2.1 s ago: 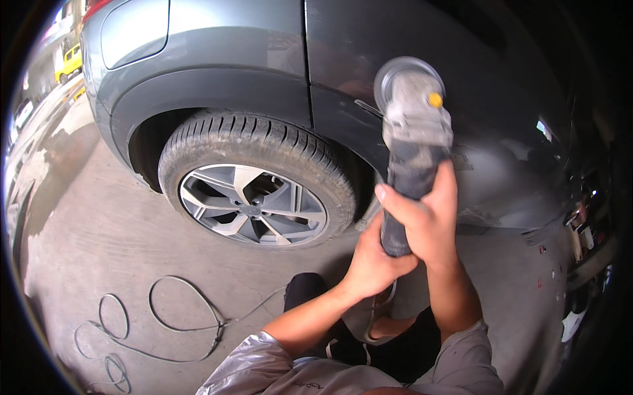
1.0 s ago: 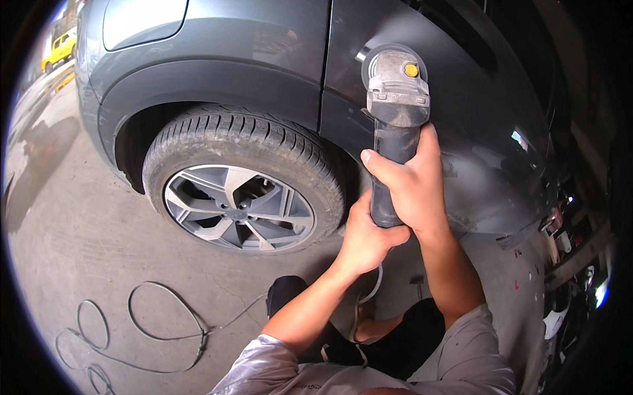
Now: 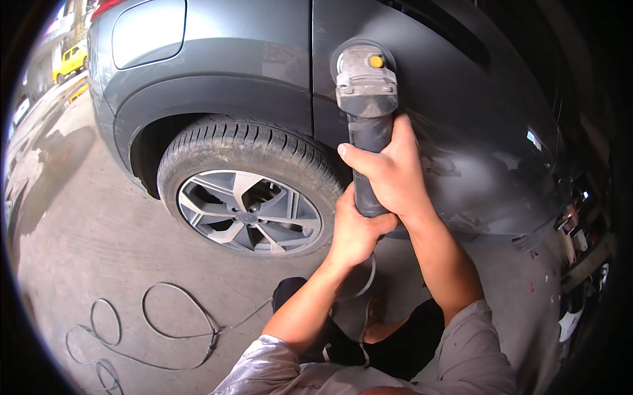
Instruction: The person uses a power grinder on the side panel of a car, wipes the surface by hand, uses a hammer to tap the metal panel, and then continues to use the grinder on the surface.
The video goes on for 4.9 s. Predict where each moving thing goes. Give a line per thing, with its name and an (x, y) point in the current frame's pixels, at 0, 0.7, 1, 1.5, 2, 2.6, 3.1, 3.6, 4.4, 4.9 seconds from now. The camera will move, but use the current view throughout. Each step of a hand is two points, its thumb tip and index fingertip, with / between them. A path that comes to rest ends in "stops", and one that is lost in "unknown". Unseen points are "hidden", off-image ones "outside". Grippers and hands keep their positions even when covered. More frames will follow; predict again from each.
gray angle grinder with yellow button: (369, 124) (467, 205) (454, 228) (459, 237) (459, 244) (438, 246) (415, 236) (395, 212) (411, 211) (398, 206)
left hand: (392, 219)/(382, 197) (367, 91)/(339, 39) (370, 126)/(351, 70) (407, 129)/(406, 70) (366, 135)/(352, 83) (386, 107)/(365, 46) unknown
right hand: (350, 147)/(370, 124) (445, 214)/(459, 197) (439, 236)/(449, 219) (441, 246)/(452, 228) (445, 248)/(452, 234) (430, 243)/(433, 234) (395, 260)/(402, 227) (379, 242)/(382, 205) (396, 236)/(398, 206) (385, 234)/(390, 194)

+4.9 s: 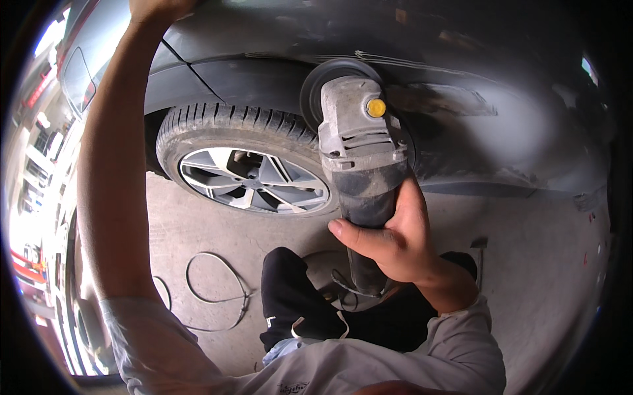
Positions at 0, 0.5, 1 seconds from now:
gray angle grinder with yellow button: (367, 178) (391, 176) (398, 176)
right hand: (336, 227)/(358, 158) (356, 216)/(382, 160) (362, 214)/(386, 158)

